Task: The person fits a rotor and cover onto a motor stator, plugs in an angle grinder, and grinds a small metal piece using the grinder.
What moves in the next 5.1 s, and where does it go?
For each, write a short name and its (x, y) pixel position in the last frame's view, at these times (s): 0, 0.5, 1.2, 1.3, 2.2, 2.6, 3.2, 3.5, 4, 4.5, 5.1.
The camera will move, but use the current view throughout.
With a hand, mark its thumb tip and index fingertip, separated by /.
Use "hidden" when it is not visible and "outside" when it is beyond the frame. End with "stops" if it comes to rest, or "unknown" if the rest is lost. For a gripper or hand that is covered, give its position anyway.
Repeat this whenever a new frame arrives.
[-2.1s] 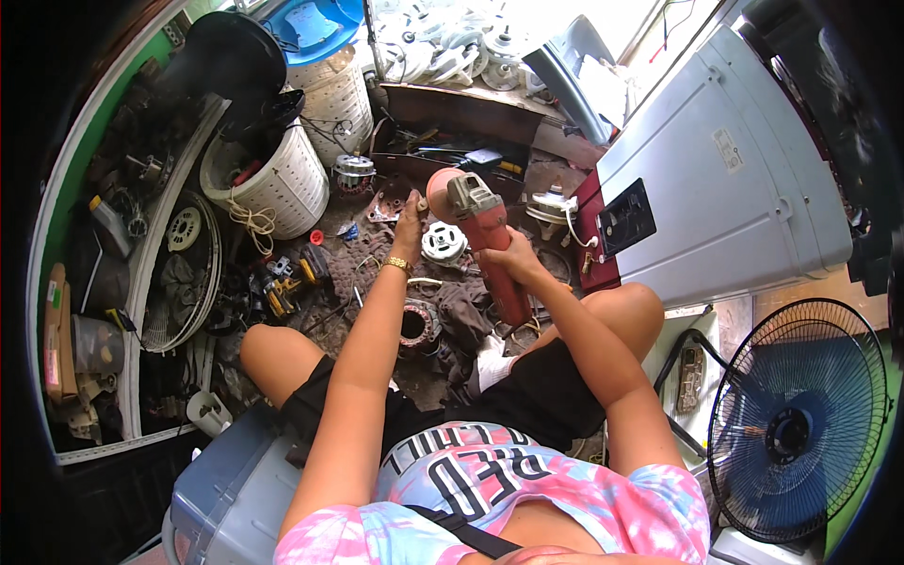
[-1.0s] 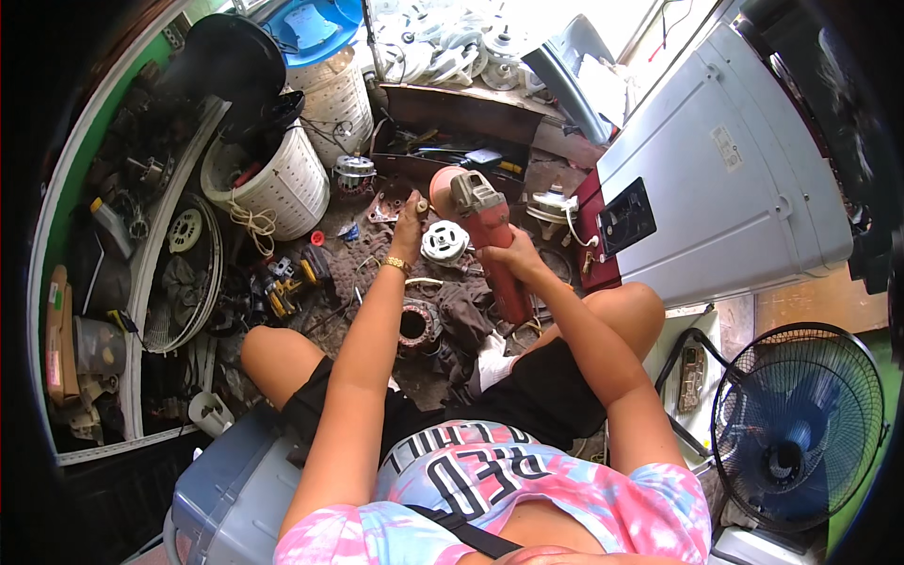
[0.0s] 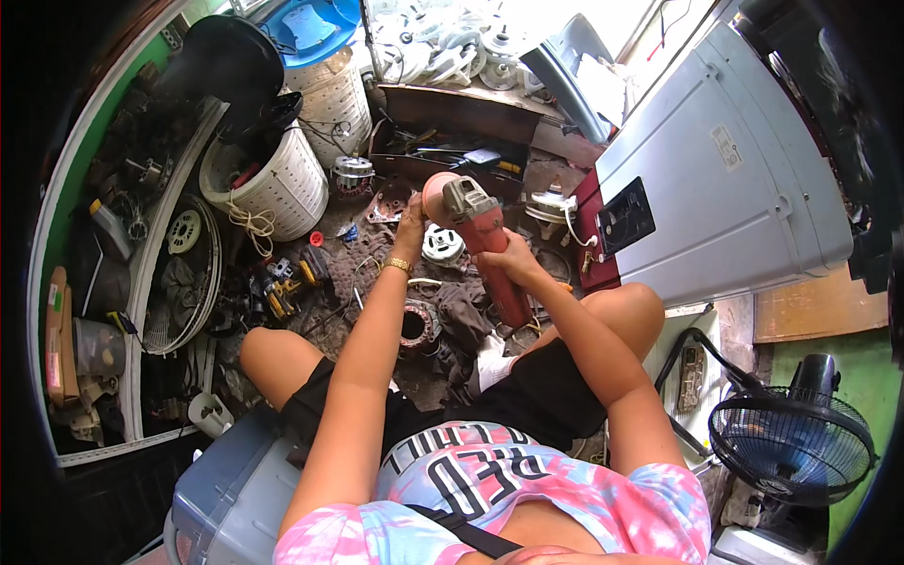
left hand: (420, 195)/(438, 198) (417, 197)/(435, 201) (425, 206)/(433, 198) (427, 201)/(437, 203) (435, 223)/(429, 196) (424, 199)/(440, 201) (429, 208)/(438, 206) (425, 200)/(439, 201) (421, 202)/(437, 204) (430, 219)/(435, 204) (426, 208)/(433, 211)

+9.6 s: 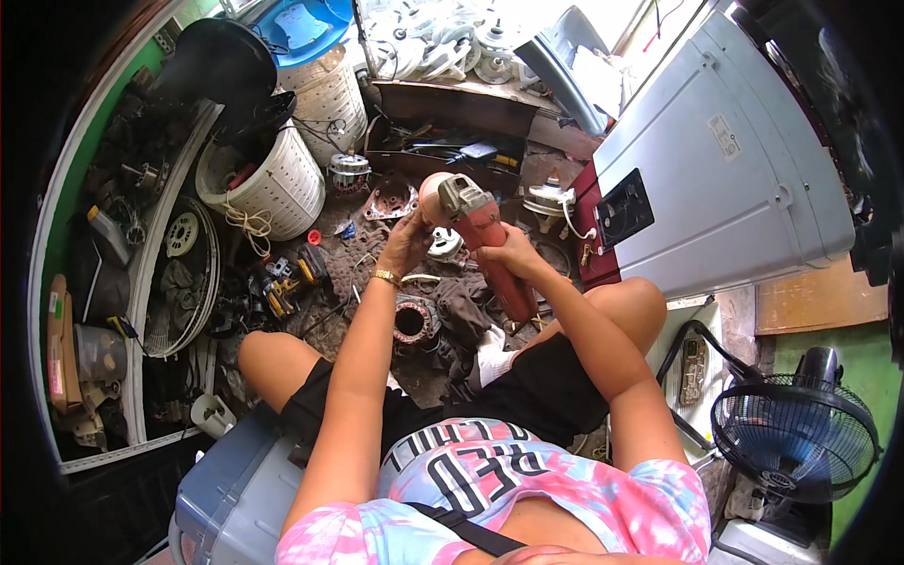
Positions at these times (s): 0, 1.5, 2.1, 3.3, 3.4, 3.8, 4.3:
left hand: (416, 212)/(427, 212) (419, 220)/(429, 224) (418, 219)/(429, 226) (418, 220)/(429, 227) (414, 222)/(425, 229) (409, 220)/(418, 228) (418, 222)/(430, 225)

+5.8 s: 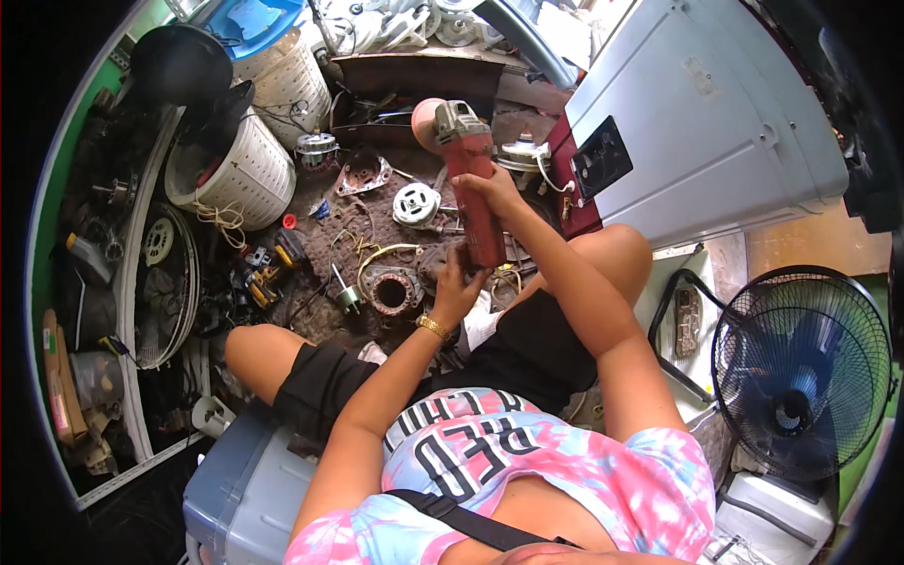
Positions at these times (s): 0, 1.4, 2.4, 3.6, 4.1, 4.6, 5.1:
red angle grinder: (470, 177) (403, 82) (472, 78) (597, 298) (582, 321) (576, 303) (571, 317)
white power strip: hidden (556, 428) (558, 432) (590, 441) (590, 441) hidden hidden
left hand: (489, 274)/(473, 245) (414, 95)/(439, 101) (507, 164)/(495, 131) (583, 418)/(589, 380) (573, 354)/(590, 333) (356, 274)/(356, 251) (341, 280)/(338, 266)
right hand: (457, 183)/(463, 171) (583, 427)/(575, 436) (564, 435)/(568, 438) (590, 323)/(596, 302) (570, 350)/(597, 334) (563, 330)/(589, 317) (562, 346)/(589, 331)

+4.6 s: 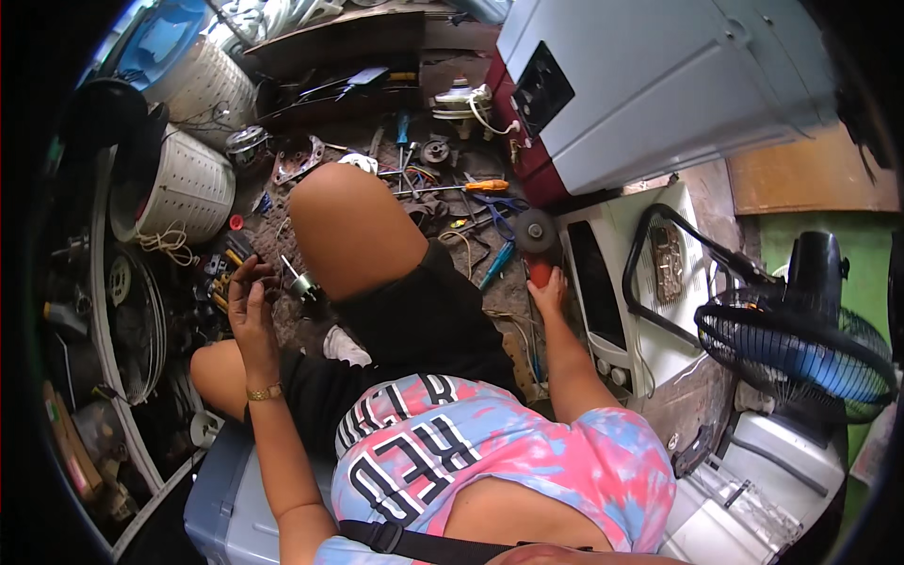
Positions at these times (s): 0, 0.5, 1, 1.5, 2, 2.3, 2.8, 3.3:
red angle grinder: (538, 251) (536, 268) (551, 273) (551, 267) hidden hidden hidden hidden
left hand: (261, 285)/(258, 260) (262, 287)/(259, 273) (301, 271)/(299, 260) (303, 270)/(303, 260) (317, 241)/(315, 238) (354, 227)/(359, 225) (369, 225)/(372, 224) (334, 204)/(338, 194)
right hand: (528, 283)/(556, 264) (530, 300)/(558, 280) (535, 302)/(563, 280) (537, 302)/(569, 277) (564, 291)/(566, 281) (610, 264)/(610, 254) (364, 158)/(352, 149) (340, 201)/(339, 189)

